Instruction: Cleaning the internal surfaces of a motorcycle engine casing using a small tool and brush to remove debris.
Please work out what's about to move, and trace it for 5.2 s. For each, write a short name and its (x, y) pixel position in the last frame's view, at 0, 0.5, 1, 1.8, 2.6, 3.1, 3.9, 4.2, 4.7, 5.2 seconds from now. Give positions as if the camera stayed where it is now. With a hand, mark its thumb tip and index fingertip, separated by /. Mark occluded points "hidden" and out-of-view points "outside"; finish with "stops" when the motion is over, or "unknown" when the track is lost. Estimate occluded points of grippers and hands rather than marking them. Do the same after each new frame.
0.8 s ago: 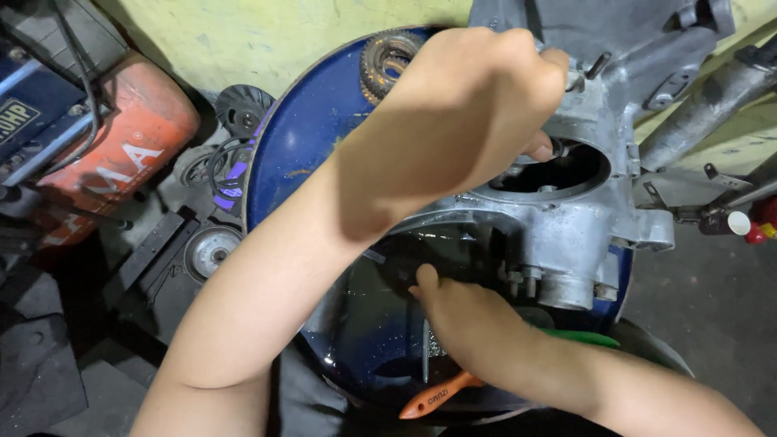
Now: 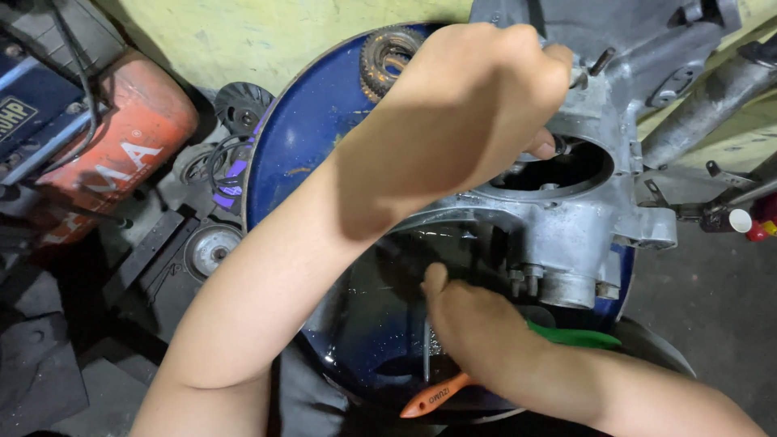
small dark scrubbing tool: (407, 274) (399, 265) (405, 261) (431, 225) (416, 228) (423, 227) (421, 227) (418, 228) (432, 226) (422, 227)
right hand: (427, 296)/(444, 299) (414, 299)/(433, 310) (423, 289)/(439, 295) (436, 234)/(442, 210) (421, 240)/(438, 244) (437, 232)/(456, 236) (438, 240)/(447, 241) (428, 236)/(451, 248) (444, 238)/(459, 238) (431, 239)/(449, 241)

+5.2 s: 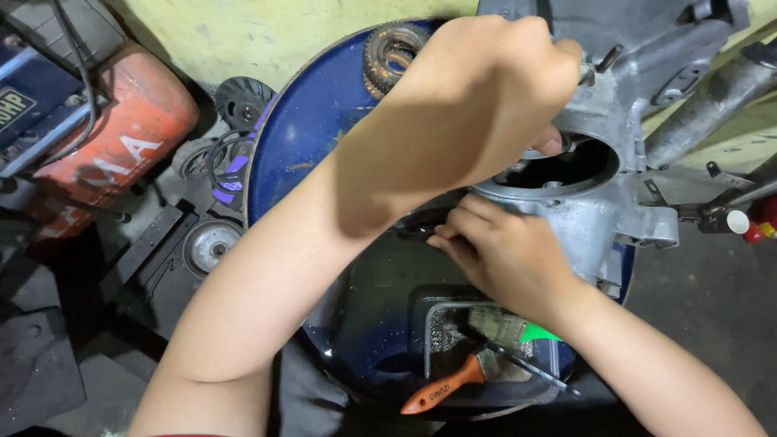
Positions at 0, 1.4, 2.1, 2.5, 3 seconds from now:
left hand: (548, 134)/(529, 103) (545, 130)/(532, 101) (559, 127)/(535, 104) (564, 124)/(531, 106) (551, 133)/(530, 99)
right hand: (436, 235)/(453, 237) (442, 228)/(443, 233) (440, 236)/(449, 239) (426, 241)/(433, 239) (453, 224)/(452, 225)

